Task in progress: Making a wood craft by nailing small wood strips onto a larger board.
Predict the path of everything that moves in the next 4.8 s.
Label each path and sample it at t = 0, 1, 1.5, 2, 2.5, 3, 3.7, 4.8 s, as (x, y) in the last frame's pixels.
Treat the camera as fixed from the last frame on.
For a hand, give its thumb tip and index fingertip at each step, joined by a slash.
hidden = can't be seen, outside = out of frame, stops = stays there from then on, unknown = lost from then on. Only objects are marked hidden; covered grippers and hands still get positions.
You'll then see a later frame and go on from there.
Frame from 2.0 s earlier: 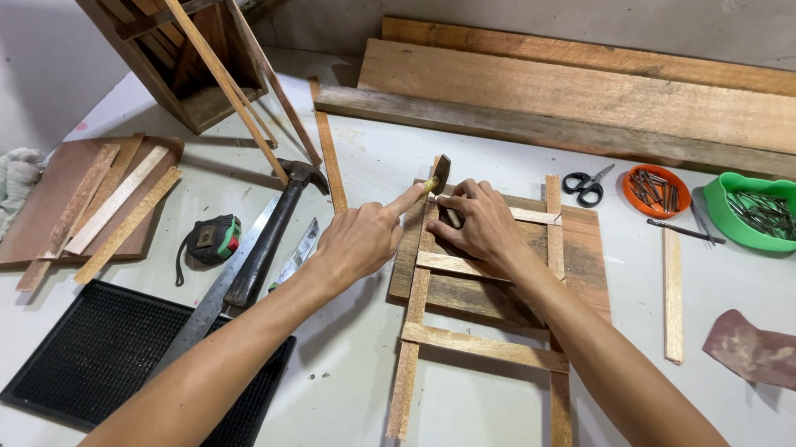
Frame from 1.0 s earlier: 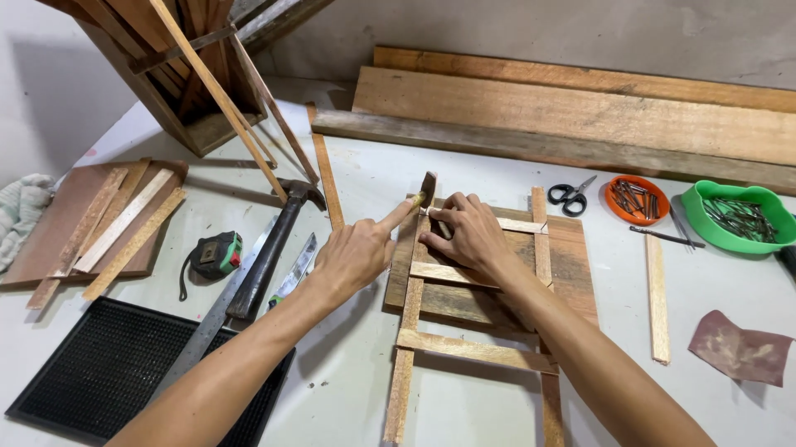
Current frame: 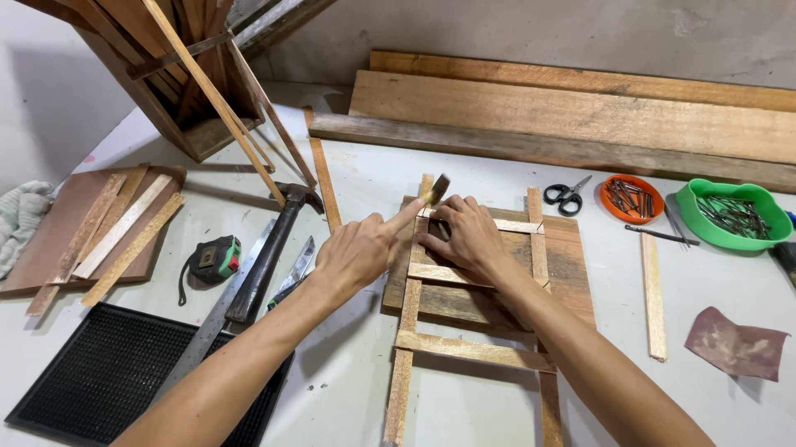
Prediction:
small yellow-handled hammer: (398, 223) (395, 227) (365, 228) (322, 292) (322, 309) (316, 304) stops
ladder-shaped wood strip frame: (470, 288) (470, 288) (470, 288) (470, 288) (470, 288) (476, 291) (482, 273) (492, 198)
left hand: (411, 240)/(423, 198) (389, 240)/(412, 205) (365, 234)/(369, 229) (341, 266)/(336, 254) (345, 286)/(329, 275) (421, 286)/(410, 266) (424, 266)/(429, 257) (569, 283)/(573, 259)
right hand: (418, 242)/(436, 218) (417, 243)/(437, 216) (421, 240)/(439, 215) (364, 272)/(351, 238) (365, 292)/(359, 253) (452, 284)/(450, 255) (489, 281)/(485, 263) (626, 296)/(624, 257)

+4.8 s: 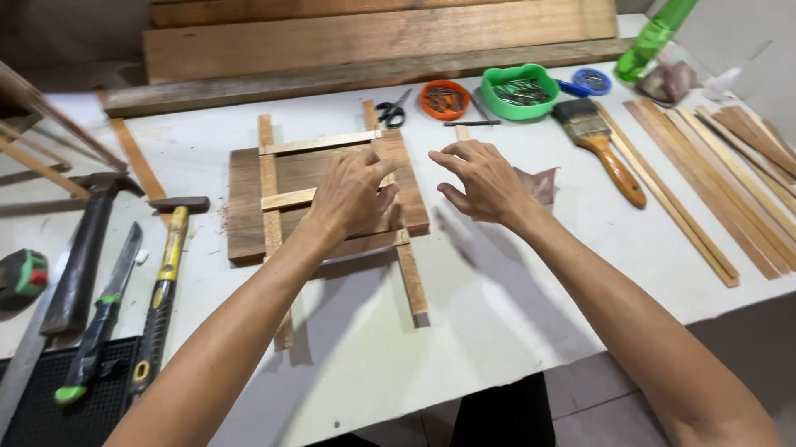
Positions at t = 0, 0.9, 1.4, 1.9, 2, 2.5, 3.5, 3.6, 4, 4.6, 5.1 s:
small metal nail: hidden hidden hidden hidden hidden hidden hidden hidden hidden (626, 50) (617, 81)
left hand: (395, 190)/(395, 169) (584, 167)/(580, 158) (615, 106)/(610, 98) (599, 65)/(595, 72) (594, 65)/(591, 73) (589, 76)/(583, 85) (593, 78)/(593, 80) (592, 77)/(596, 75) (597, 74)/(602, 71) (618, 52)/(618, 50) (613, 89)/(609, 85)
right hand: (441, 188)/(431, 157) (624, 168)/(629, 146) (654, 115)/(657, 96) (631, 78)/(630, 69) (625, 74)/(622, 67) (605, 76)/(605, 74) (605, 83)/(608, 86) (604, 83)/(607, 87) (604, 81)/(610, 81) (632, 55)/(637, 52) (623, 94)/(632, 86)

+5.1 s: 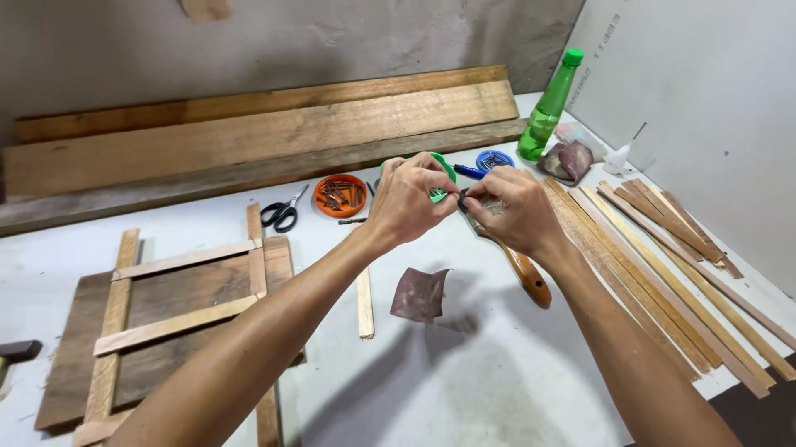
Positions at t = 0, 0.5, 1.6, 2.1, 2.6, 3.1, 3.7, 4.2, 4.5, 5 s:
small metal nail: (460, 192) (372, 265) (96, 341) hidden hidden hidden hidden hidden hidden (84, 324)
left hand: (457, 201)/(454, 196) (366, 274)/(366, 266) (81, 343)/(90, 336) (73, 368)/(75, 363) (101, 380)/(93, 346) (99, 375)/(94, 349) (91, 369)/(88, 352) (139, 355)/(133, 352) (134, 355)/(121, 364) (73, 327)/(68, 338)
right hand: (469, 204)/(476, 197) (380, 269)/(389, 264) (105, 340)/(101, 335) (125, 354)/(130, 348) (127, 337)/(121, 320) (120, 331)/(113, 316) (114, 338)/(107, 314) (162, 349)/(168, 343) (158, 349)/(162, 339) (101, 326)/(102, 320)

